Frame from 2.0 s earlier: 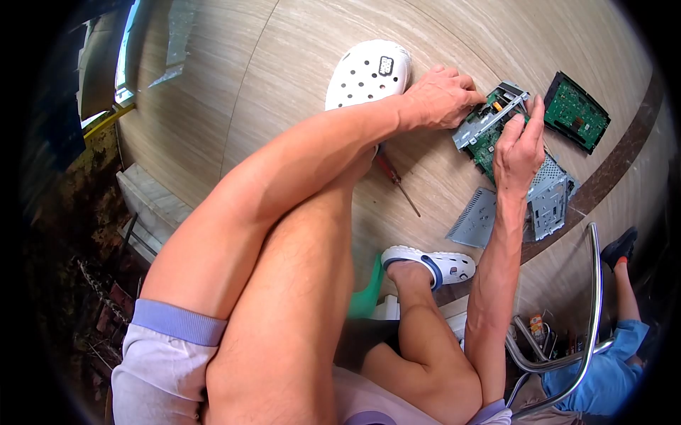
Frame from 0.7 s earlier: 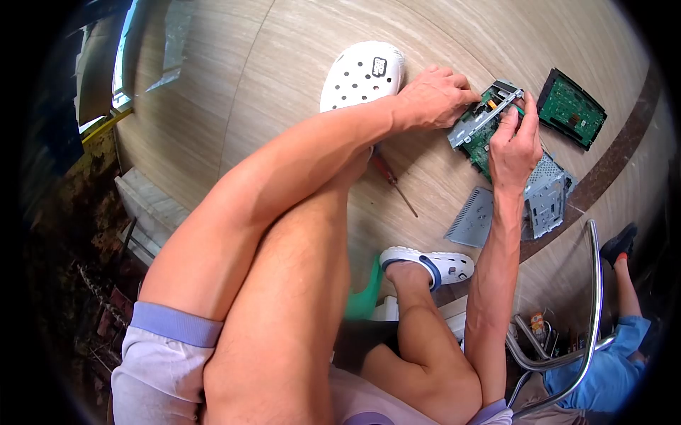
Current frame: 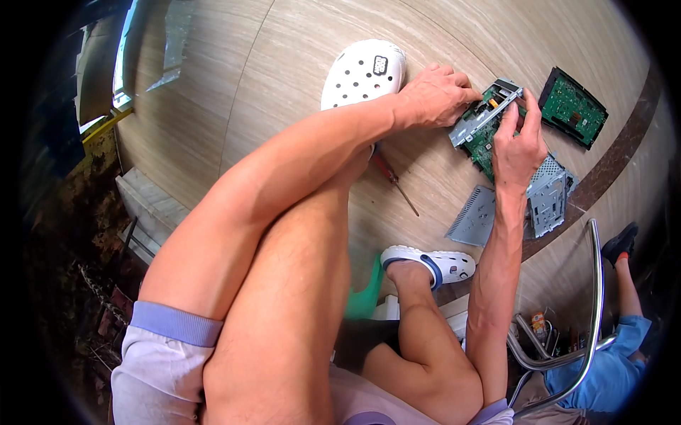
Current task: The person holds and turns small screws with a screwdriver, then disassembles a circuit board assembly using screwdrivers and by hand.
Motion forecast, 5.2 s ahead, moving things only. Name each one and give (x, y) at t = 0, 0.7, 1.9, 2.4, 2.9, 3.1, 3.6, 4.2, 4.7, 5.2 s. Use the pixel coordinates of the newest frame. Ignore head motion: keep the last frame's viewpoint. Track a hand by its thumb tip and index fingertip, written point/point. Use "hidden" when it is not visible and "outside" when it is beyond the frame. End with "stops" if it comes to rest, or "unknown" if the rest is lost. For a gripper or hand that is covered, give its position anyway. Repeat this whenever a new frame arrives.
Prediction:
green-handled screwdriver: (520, 104) (524, 110) (520, 109) (531, 119) (521, 118) (520, 118) (521, 111) stops
right hand: (514, 106)/(526, 90) (516, 106)/(531, 92) (512, 106)/(525, 93) (522, 113)/(534, 101) (514, 114)/(525, 98) (513, 112)/(524, 98) (512, 108)/(527, 97) (509, 110)/(526, 93) (511, 108)/(521, 101) (513, 104)/(519, 104)

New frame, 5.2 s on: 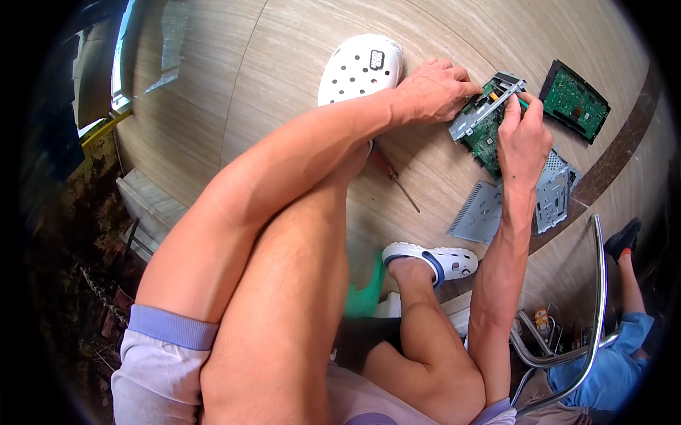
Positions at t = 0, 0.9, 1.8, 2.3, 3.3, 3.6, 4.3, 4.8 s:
green-handled screwdriver: (522, 103) (523, 101) (523, 101) (516, 183) (497, 225) (484, 226) (472, 226) (466, 229)
left hand: (462, 102)/(479, 93) (461, 103)/(478, 93) (463, 102)/(480, 92) (356, 75)/(355, 55) (447, 188)/(472, 128) (484, 324)/(542, 249) (484, 356)/(554, 272) (485, 342)/(558, 261)
right hand: (513, 97)/(519, 97) (513, 94)/(518, 94) (515, 95)/(519, 95) (511, 182)/(520, 175) (498, 223)/(496, 216) (490, 221)/(486, 221) (472, 222)/(471, 221) (466, 224)/(466, 224)

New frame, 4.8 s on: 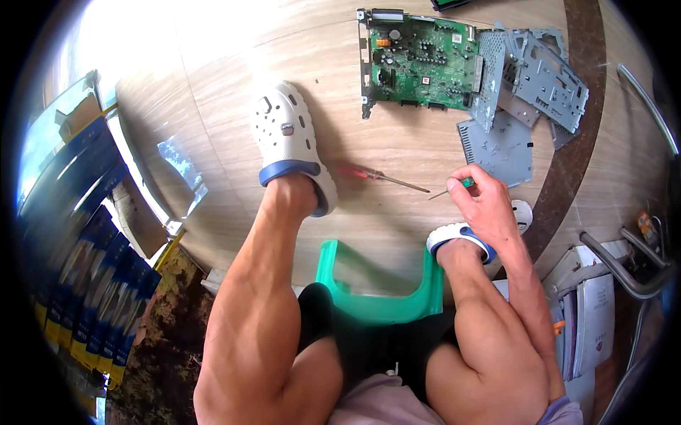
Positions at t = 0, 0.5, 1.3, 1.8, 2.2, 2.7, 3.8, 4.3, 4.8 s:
green-handled screwdriver: (456, 187) (455, 191) (455, 191) (463, 182) (469, 209) (481, 214) (492, 190) (527, 202) (491, 204)
left hand: (327, 348)/(341, 211) (304, 168)/(295, 93) (293, 101)/(282, 83) (296, 99)/(286, 88) (297, 99)/(288, 88) (297, 102)/(288, 91) (299, 103)/(291, 94) (301, 105)/(290, 99) (366, 211)/(337, 199)
right hand: (451, 183)/(456, 181) (451, 189)/(455, 187) (450, 188)/(453, 189) (457, 180)/(462, 181) (463, 206)/(466, 205) (475, 211)/(477, 209) (487, 187)/(490, 185) (525, 187)/(520, 183) (469, 195)/(470, 192)

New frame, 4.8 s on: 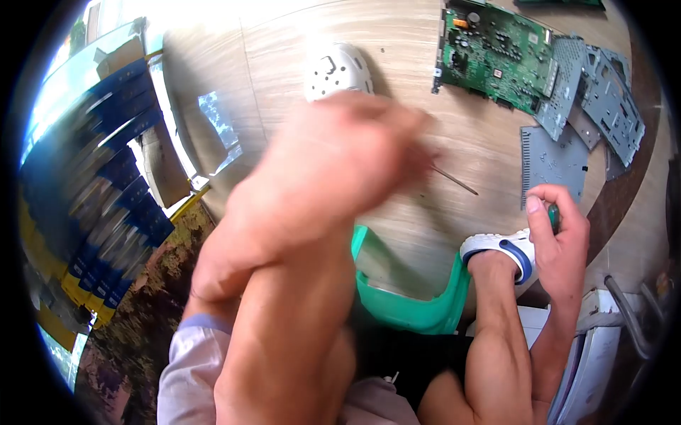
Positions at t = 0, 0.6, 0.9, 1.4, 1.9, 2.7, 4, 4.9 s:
green-handled screwdriver: (552, 216) (510, 186) (542, 195) (576, 216) (564, 178) (555, 161) (564, 136) (570, 149)
left hand: (432, 187)/(398, 167) (443, 401)/(439, 375) (429, 404)/(427, 381) (496, 371)/(490, 351) (473, 201)/(458, 186) (470, 180)/(458, 169) (479, 183)/(466, 173) (473, 171)/(473, 167)
right hand: (533, 200)/(533, 198) (498, 180)/(503, 180) (529, 184)/(532, 187) (567, 202)/(571, 203) (555, 167)/(558, 161) (548, 155)/(553, 152) (556, 132)/(562, 131) (557, 140)/(563, 141)

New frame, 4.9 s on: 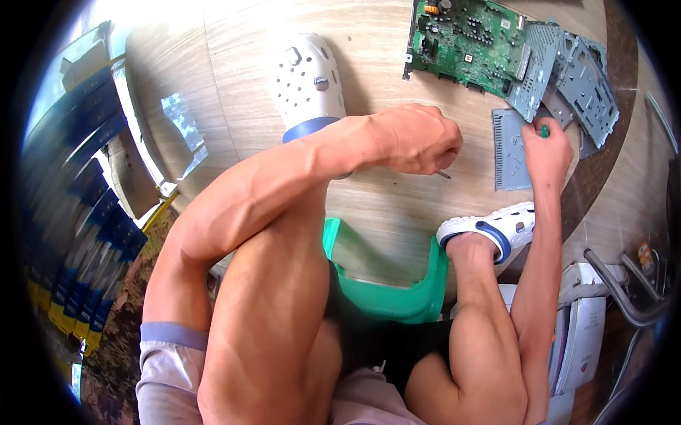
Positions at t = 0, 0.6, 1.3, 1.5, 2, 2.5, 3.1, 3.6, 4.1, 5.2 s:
green-handled screwdriver: (544, 131) (531, 190) (535, 168) (552, 171) (558, 156) (554, 151) (546, 154) (547, 156) (539, 143) (536, 138)
small metal screw: hidden hidden hidden hidden (495, 114) (494, 113) (492, 106) (492, 110) (485, 97) (480, 95)
left hand: (449, 156)/(447, 152) (523, 157)/(530, 139) (494, 114)/(484, 137) (491, 111)/(484, 133) (484, 100)/(483, 120) (488, 101)/(486, 123) (491, 95)/(488, 120) (491, 97)/(485, 122) (481, 86)/(477, 110) (475, 81)/(478, 111)
right hand: (530, 123)/(536, 124) (533, 152)/(531, 131) (526, 142)/(511, 148) (586, 158)/(553, 143) (582, 177)/(572, 146) (583, 173)/(568, 137) (556, 165)/(547, 136) (529, 139)/(522, 120) (512, 128)/(511, 107) (495, 111)/(485, 90)

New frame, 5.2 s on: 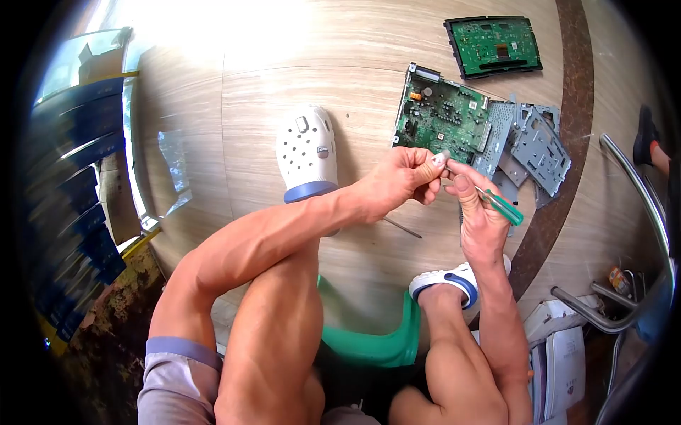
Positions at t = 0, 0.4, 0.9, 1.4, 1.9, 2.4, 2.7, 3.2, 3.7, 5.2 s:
green-handled screwdriver: (487, 195) (483, 193) (499, 191) (492, 197) (487, 209) (490, 210) (487, 199) (469, 168) (447, 144) (410, 144)
small metal screw: (447, 168) (445, 166) (452, 170) (451, 171) (452, 183) (455, 186) (449, 182) (431, 158) (414, 138) hidden
left hand: (444, 158)/(445, 179) (440, 156)/(443, 176) (448, 160)/(452, 181) (446, 161)/(445, 180) (448, 170)/(448, 195) (453, 178)/(450, 197) (446, 174)/(443, 194) (385, 167)/(373, 182) (355, 157)/(345, 164) (351, 151)/(343, 156)
right hand: (457, 179)/(451, 164) (452, 176)/(448, 161) (462, 177)/(464, 166) (459, 180)/(459, 169) (456, 192)/(460, 182) (460, 196)/(464, 186) (456, 188)/(456, 181) (438, 161)/(437, 158) (417, 142)/(416, 139) (410, 144)/(401, 137)

